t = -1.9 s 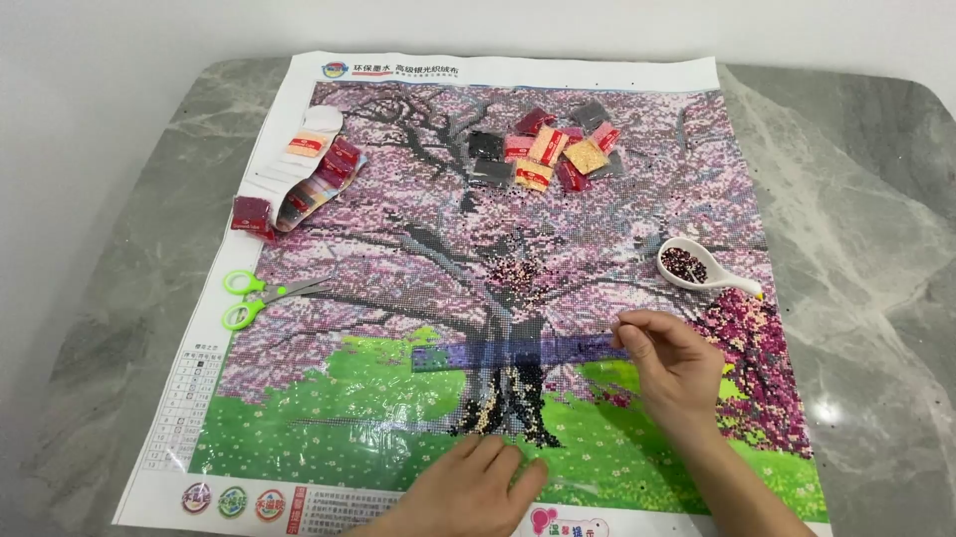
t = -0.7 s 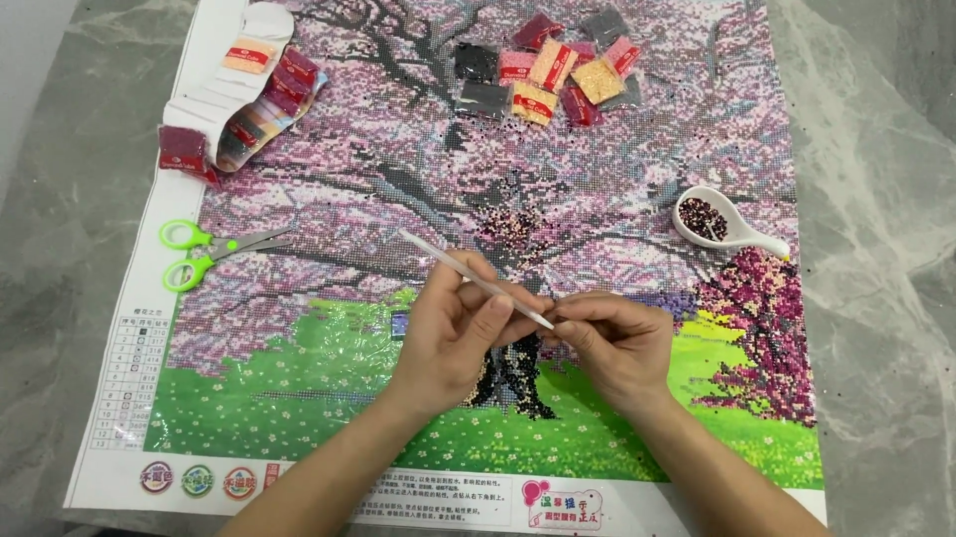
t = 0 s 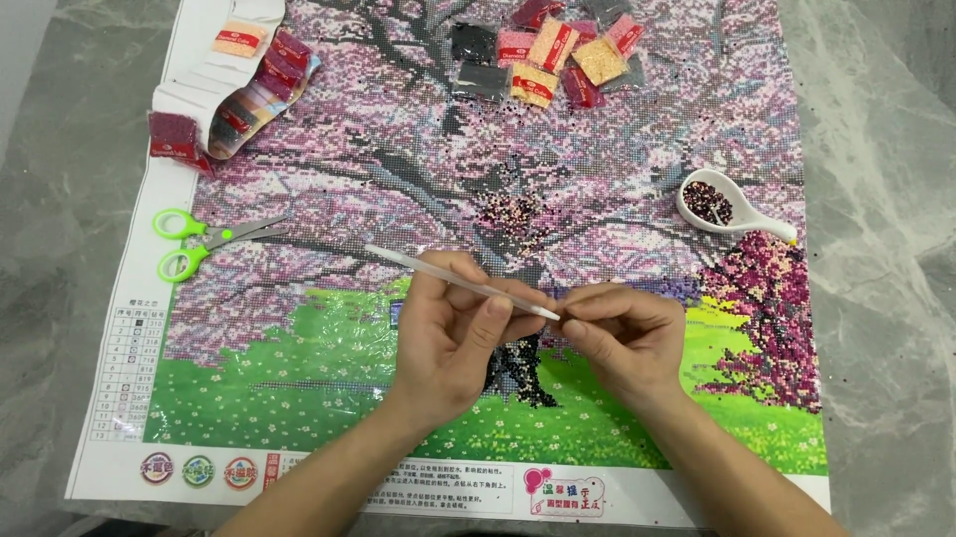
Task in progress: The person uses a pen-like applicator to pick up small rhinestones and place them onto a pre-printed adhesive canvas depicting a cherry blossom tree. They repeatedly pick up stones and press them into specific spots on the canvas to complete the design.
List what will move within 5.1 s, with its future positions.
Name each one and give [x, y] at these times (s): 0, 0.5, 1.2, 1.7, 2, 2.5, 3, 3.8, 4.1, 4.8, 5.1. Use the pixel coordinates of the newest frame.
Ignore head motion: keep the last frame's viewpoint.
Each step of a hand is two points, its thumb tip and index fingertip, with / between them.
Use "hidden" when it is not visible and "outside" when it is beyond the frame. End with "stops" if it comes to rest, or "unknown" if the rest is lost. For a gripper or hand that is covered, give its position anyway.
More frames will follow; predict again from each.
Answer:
translucent white applicator pen: [463, 282] [476, 313] [412, 289] [430, 303] [434, 305] [437, 309] [467, 364] [487, 389] [476, 351] [473, 386] [473, 417]
left hand: [500, 299]/[482, 281] [537, 328]/[516, 313] [476, 303]/[454, 287] [495, 318]/[471, 306] [496, 323]/[475, 307] [499, 326]/[478, 311] [529, 387]/[508, 362] [545, 390]/[555, 389] [535, 373]/[513, 353] [529, 425]/[508, 392] [532, 461]/[511, 422]
right hand: [561, 327]/[571, 311] [565, 349]/[582, 330] [778, 290]/[806, 293] [670, 455]/[677, 451] [675, 444]/[680, 446] [668, 450]/[681, 449] [690, 417]/[672, 431] [656, 417]/[639, 431] [639, 402]/[633, 408] [616, 461]/[650, 432] [612, 503]/[657, 464]

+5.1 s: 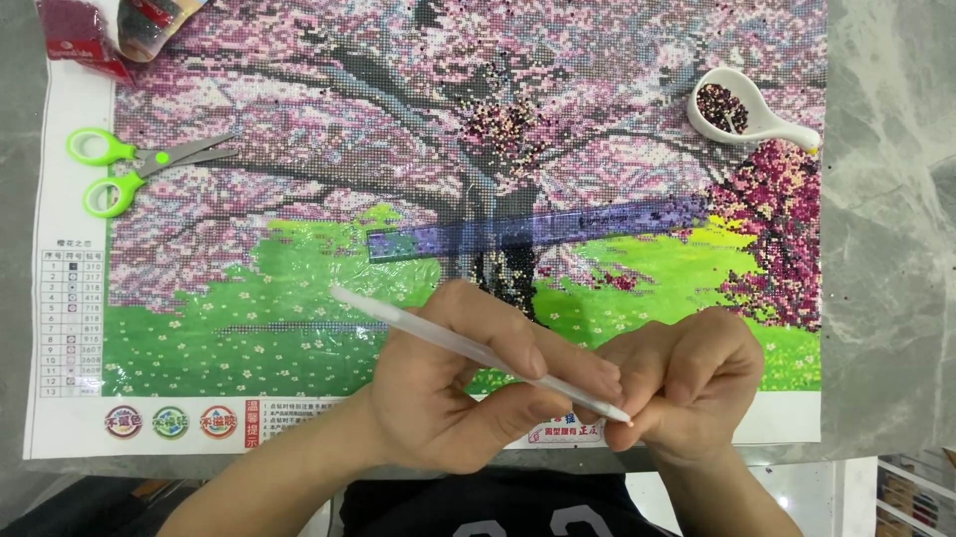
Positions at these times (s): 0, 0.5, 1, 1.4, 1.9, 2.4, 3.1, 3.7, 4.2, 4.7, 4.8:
translucent white applicator pen: [480, 355] [490, 332] [494, 315] [489, 318] [499, 306] [501, 273] [457, 281] [470, 242] [478, 229] [475, 241] [477, 241]
left hand: [553, 401]/[527, 358] [551, 396]/[536, 355] [550, 383]/[537, 332] [553, 385]/[531, 331] [555, 372]/[543, 325] [553, 334]/[539, 287] [534, 306]/[503, 271] [543, 285]/[509, 257] [528, 272]/[511, 243] [543, 279]/[515, 262] [544, 278]/[516, 261]
right hand: [636, 439]/[682, 394] [619, 445]/[639, 407] [622, 423]/[605, 413] [603, 425]/[602, 401] [569, 412]/[583, 387] [555, 341]/[572, 351] [566, 307]/[592, 294] [556, 302]/[575, 285] [559, 303]/[578, 286] [561, 294]/[582, 277] [560, 290]/[582, 277]

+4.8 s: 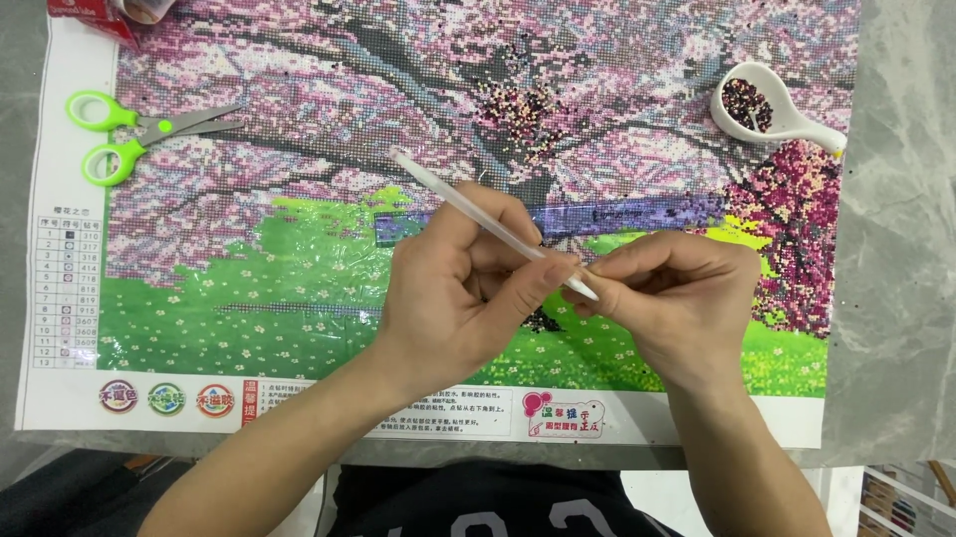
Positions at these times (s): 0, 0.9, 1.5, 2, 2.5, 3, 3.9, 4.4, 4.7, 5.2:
translucent white applicator pen: [497, 227] [496, 216] [514, 210] [497, 199] [524, 213] [544, 224] [531, 211] [539, 215] [541, 215] [483, 179]
left hand: [567, 269]/[537, 250] [556, 255]/[535, 236] [549, 241]/[538, 223] [553, 244]/[535, 222] [561, 237]/[546, 222] [572, 240]/[560, 225] [566, 239]/[555, 230] [567, 243]/[558, 229] [566, 246]/[558, 228] [543, 201]/[531, 201]
right hand: [576, 282]/[599, 270] [575, 262]/[598, 257] [638, 255]/[659, 231] [642, 261]/[667, 238] [629, 233]/[647, 219] [606, 247]/[602, 247] [610, 245]/[585, 242] [617, 250]/[578, 251] [612, 247]/[577, 250] [628, 234]/[593, 227]

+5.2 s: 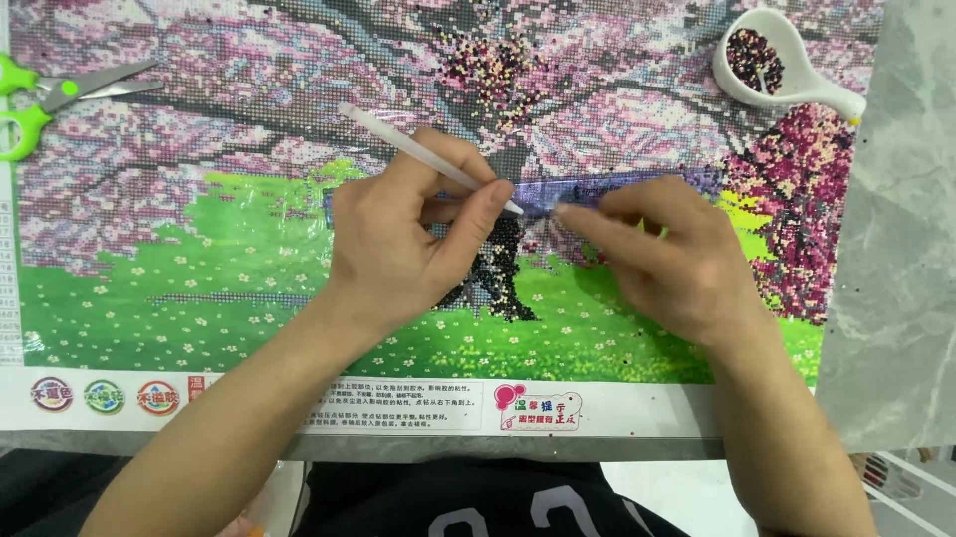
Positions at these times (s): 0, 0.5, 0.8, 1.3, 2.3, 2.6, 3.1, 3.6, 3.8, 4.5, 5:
translucent white applicator pen: [432, 158] [471, 237] [480, 229] [490, 230] [485, 217] [557, 280] [691, 313] [690, 306] [666, 258] [551, 234] [531, 243]
left hand: [504, 185]/[491, 184] [549, 278]/[545, 258] [552, 282]/[540, 263] [549, 282]/[543, 263] [533, 264]/[534, 243] [609, 321]/[617, 300] [687, 337]/[702, 322] [672, 337]/[695, 316] [689, 312]/[694, 294] [599, 287]/[590, 261] [588, 287]/[584, 267]
right hand: [610, 217]/[568, 212] [583, 305]/[601, 231] [583, 316]/[599, 256] [581, 341]/[613, 269] [644, 260]/[655, 242] [792, 179]/[785, 184] [831, 122]/[808, 118] [826, 129]/[811, 118] [826, 123]/[816, 116] [702, 324]/[707, 318] [661, 326]/[652, 306]

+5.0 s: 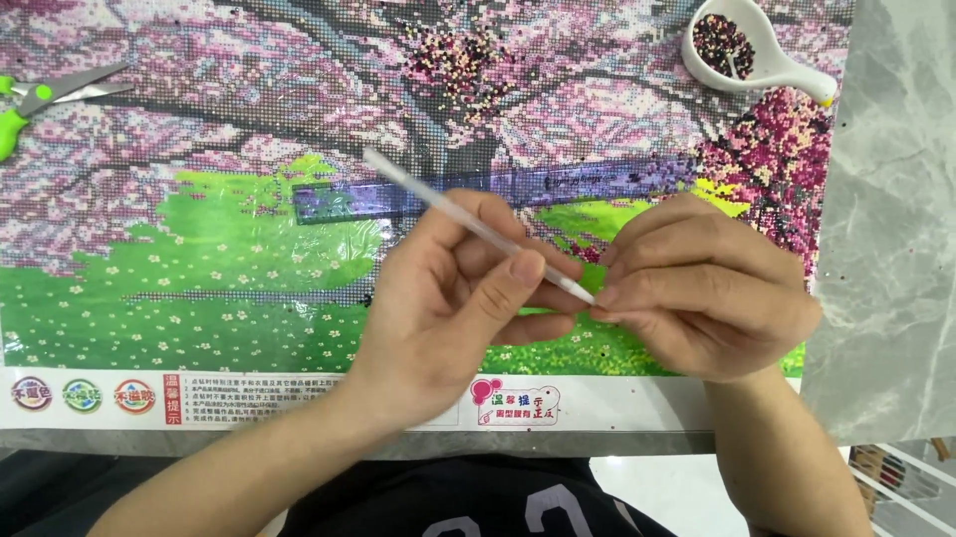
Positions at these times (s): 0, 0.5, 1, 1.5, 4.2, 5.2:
translucent white applicator pen: [480, 227] [463, 334] [466, 329] [454, 269] [399, 197] [348, 174]
left hand: [536, 270]/[534, 251] [540, 348]/[503, 320] [541, 336]/[502, 316] [526, 289]/[495, 265] [428, 213]/[417, 194] [398, 200]/[379, 185]
right hand: [613, 309]/[605, 290] [635, 321]/[645, 306] [628, 317]/[635, 292] [609, 318]/[606, 286] [522, 419]/[549, 414] [525, 249]/[444, 223]

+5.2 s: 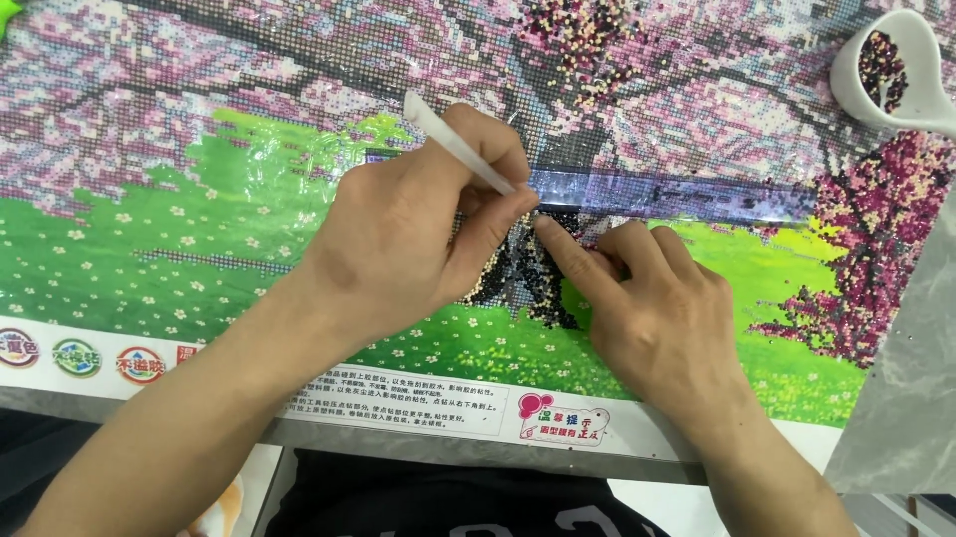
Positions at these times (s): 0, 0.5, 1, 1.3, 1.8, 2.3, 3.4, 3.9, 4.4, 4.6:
translucent white applicator pen: [471, 158] [462, 149] [453, 142] [441, 131] [449, 133] [490, 247] [499, 276] [532, 313] [504, 272] [512, 273]
left hand: [523, 199]/[508, 179] [521, 196]/[504, 177] [516, 189]/[500, 171] [512, 184]/[491, 156] [521, 186]/[496, 164] [585, 308]/[563, 277] [590, 364]/[563, 328] [597, 362]/[592, 341] [585, 321]/[572, 299] [588, 321]/[577, 297]
right hand: [625, 264]/[544, 222] [624, 263]/[546, 230] [619, 266]/[546, 230] [613, 267]/[546, 225] [605, 258]/[548, 221] [599, 335]/[666, 219] [619, 360]/[677, 247] [713, 293]/[722, 269] [719, 340]/[717, 323] [703, 375]/[720, 361]

